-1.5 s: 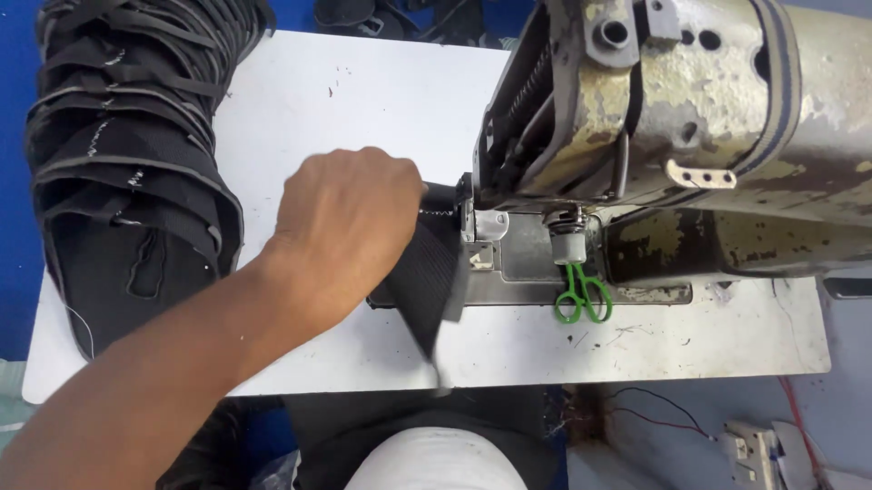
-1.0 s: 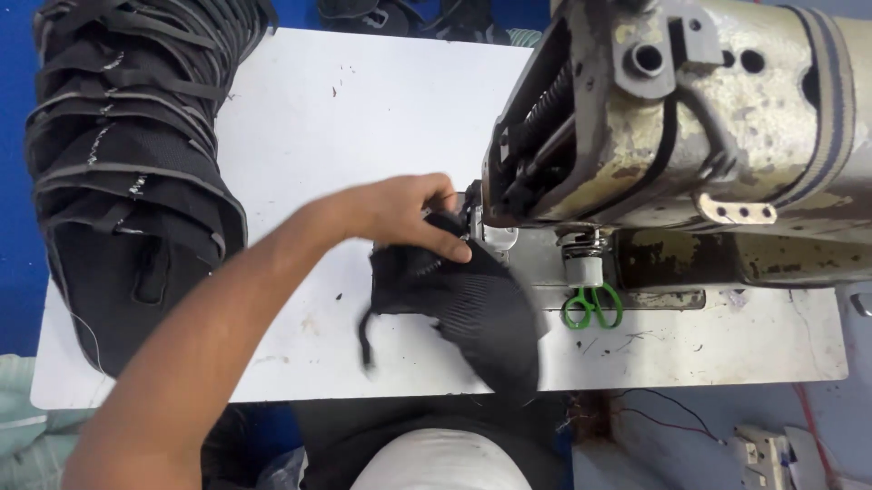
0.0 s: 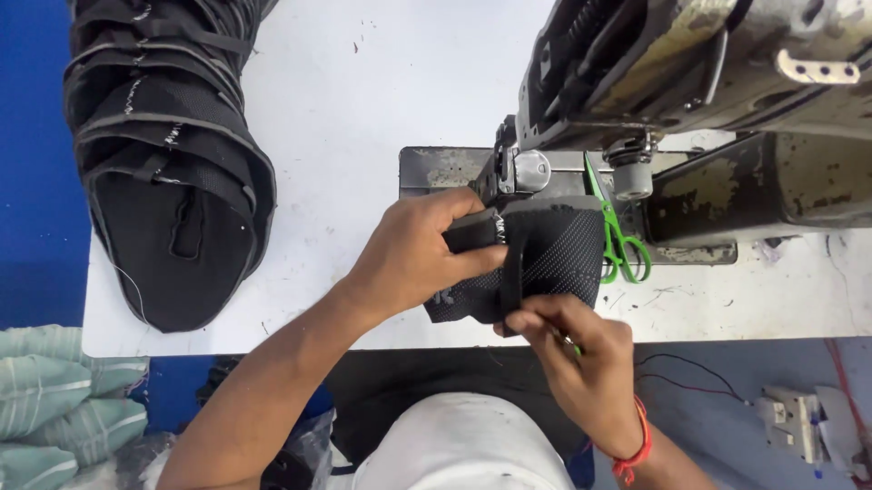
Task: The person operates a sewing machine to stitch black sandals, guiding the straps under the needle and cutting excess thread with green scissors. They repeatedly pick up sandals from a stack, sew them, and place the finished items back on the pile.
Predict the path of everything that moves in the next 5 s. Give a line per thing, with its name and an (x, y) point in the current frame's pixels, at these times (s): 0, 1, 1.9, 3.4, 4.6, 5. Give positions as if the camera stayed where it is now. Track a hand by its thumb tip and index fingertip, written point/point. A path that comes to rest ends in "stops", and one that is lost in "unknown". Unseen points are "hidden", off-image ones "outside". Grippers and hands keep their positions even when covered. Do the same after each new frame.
black mesh shoe upper: (520, 259) (515, 245) (508, 261) (483, 223) (502, 214) (479, 207)
small metal thread snips: (572, 347) (575, 306) (588, 336) hidden (570, 275) (529, 275)
left hand: (510, 260)/(493, 227) (500, 232)/(489, 226) (491, 245)/(472, 241) (483, 192)/(476, 190) (457, 186)/(435, 128) (465, 233)/(457, 182)
right hand: (523, 322)/(526, 312) (527, 295)/(544, 268) (533, 316)/(533, 292) (523, 181)/(516, 158) (551, 242)/(541, 216) (506, 246)/(504, 216)

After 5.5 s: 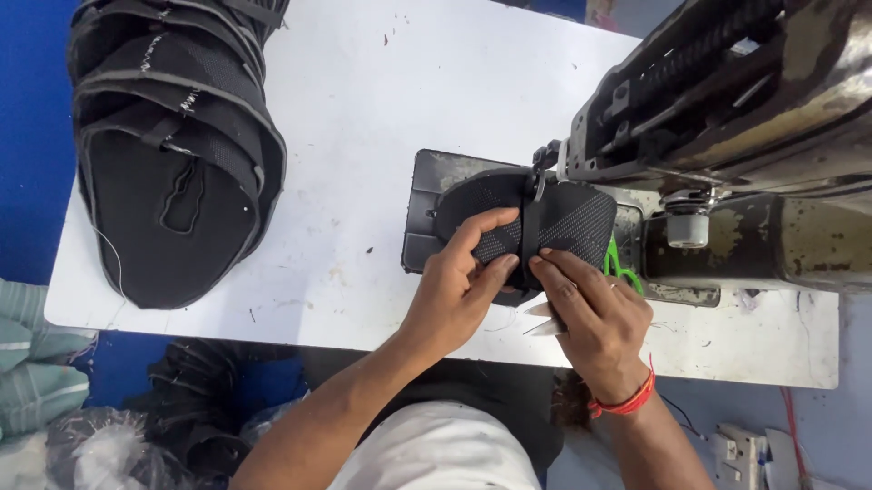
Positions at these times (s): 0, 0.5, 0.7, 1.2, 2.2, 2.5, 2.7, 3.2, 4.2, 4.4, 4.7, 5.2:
black mesh shoe upper: (526, 229) (529, 216) (526, 216) (533, 211) (535, 227) (529, 224) (525, 227) (530, 218) (517, 187) (517, 185) (514, 191) (516, 202)
small metal thread snips: (548, 320) (537, 316) (533, 318) (600, 287) (608, 222) (605, 215) (599, 225) (590, 228) (571, 232) (569, 229) (570, 237) (568, 289)
left hand: (511, 260)/(512, 211) (513, 244)/(512, 208) (518, 245)/(508, 208) (525, 251)/(514, 206) (545, 194)/(520, 153) (541, 199)/(517, 157) (541, 200)/(520, 157) (527, 169)/(512, 161) (534, 171)/(507, 138) (534, 170)/(506, 136) (519, 142)/(508, 129) (492, 238)/(495, 218)
right hand: (537, 281)/(536, 254) (539, 279)/(532, 250) (540, 283)/(530, 255) (555, 260)/(566, 229) (593, 205)/(599, 173) (592, 206)/(594, 188) (584, 211)/(593, 192) (612, 180)/(622, 173) (588, 238)/(577, 175) (584, 243)/(578, 179) (578, 244)/(581, 187) (531, 264)/(552, 224)

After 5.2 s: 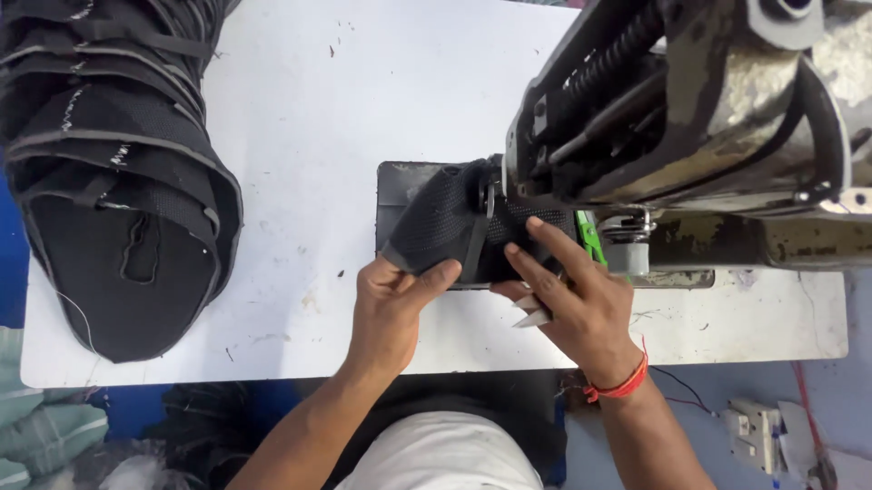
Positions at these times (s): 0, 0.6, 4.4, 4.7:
black mesh shoe upper: (470, 225) (466, 213) (458, 97) (458, 97)
black mesh shoe upper: (123, 256) (123, 256) (115, 200) (141, 278)
small metal thread snips: (534, 312) (539, 292) hidden hidden
left hand: (449, 266)/(451, 244) (460, 250)/(460, 232) (179, 138)/(168, 142) (234, 249)/(224, 246)
right hand: (496, 286)/(509, 246) (509, 264)/(512, 221) unknown

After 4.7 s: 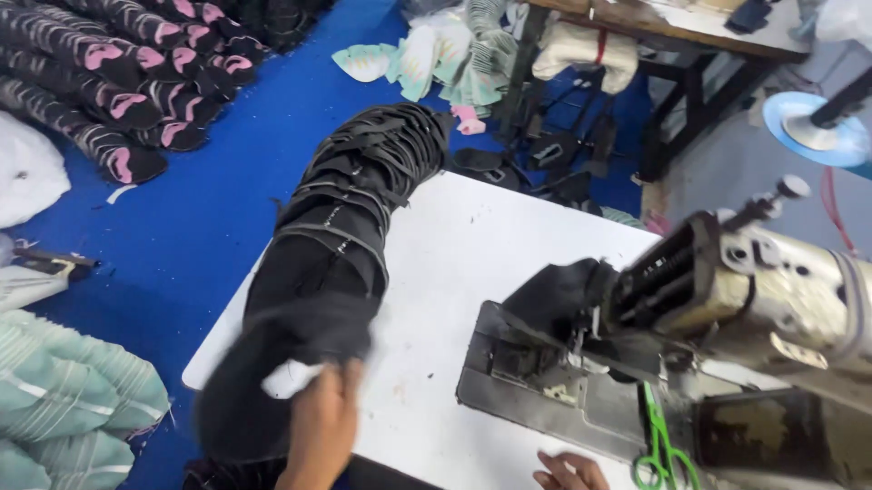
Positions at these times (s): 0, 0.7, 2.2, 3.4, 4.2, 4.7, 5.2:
black mesh shoe upper: (283, 374) outside (582, 435) (601, 403) (560, 389) (564, 390) (562, 382)
small metal thread snips: hidden hidden (649, 420) (578, 482) outside outside outside
left hand: (355, 370)/(343, 366) outside (583, 443)/(559, 415) (580, 401)/(553, 371) (552, 437)/(541, 373) (542, 433)/(546, 368) (555, 421)/(542, 367)

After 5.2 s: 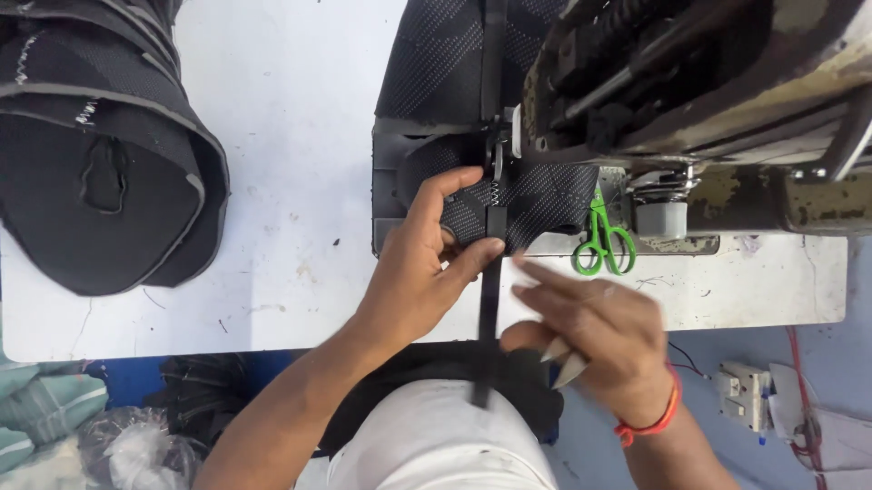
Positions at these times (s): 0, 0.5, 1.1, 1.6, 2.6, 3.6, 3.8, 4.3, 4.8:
black mesh shoe upper: (463, 65) (463, 65) (463, 65) (463, 65) (463, 65) (463, 65) (463, 65) (329, 192) (263, 176)
black mesh shoe upper: (501, 193) (491, 200) (497, 205) (502, 201) (482, 177) (486, 188) (477, 172) (481, 176) (475, 180)
small metal thread snips: (565, 361) (573, 246) (585, 195) (601, 192) (555, 251) (570, 260) (591, 283) (495, 262) (485, 252)
left hand: (497, 243)/(477, 174) (496, 227)/(477, 169) (507, 196)/(483, 140) (513, 200)/(497, 142) (498, 195)/(502, 182) (452, 224)/(449, 208) (348, 198)/(318, 178) (351, 216)/(311, 208) (312, 258)/(185, 226)
right hand: (513, 328)/(523, 296) (550, 220)/(553, 192) (568, 182)/(572, 161) (570, 184)/(577, 183) (563, 229)/(547, 185) (557, 242)/(553, 188) (561, 287)/(566, 218) (469, 269)/(503, 235) (441, 256)/(485, 238)

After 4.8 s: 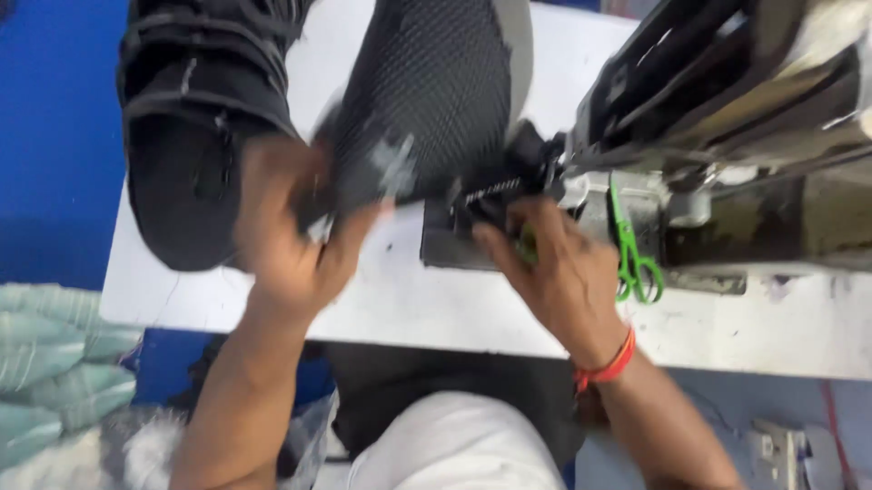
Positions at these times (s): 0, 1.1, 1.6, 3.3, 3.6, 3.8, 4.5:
black mesh shoe upper: (507, 184) (499, 206) (504, 200) (532, 149) (504, 169) (497, 226) (556, 272)
small metal thread snips: (515, 234) (541, 254) (546, 253) hidden hidden hidden hidden
left hand: (399, 212)/(329, 176) (516, 226)/(515, 208) (512, 226)/(514, 202) (517, 115)/(502, 127) (545, 149)/(610, 125) (541, 206)/(554, 167) (560, 263)/(540, 244)
right hand: (480, 237)/(515, 224) (549, 261)/(543, 211) (556, 251)/(536, 200) unknown

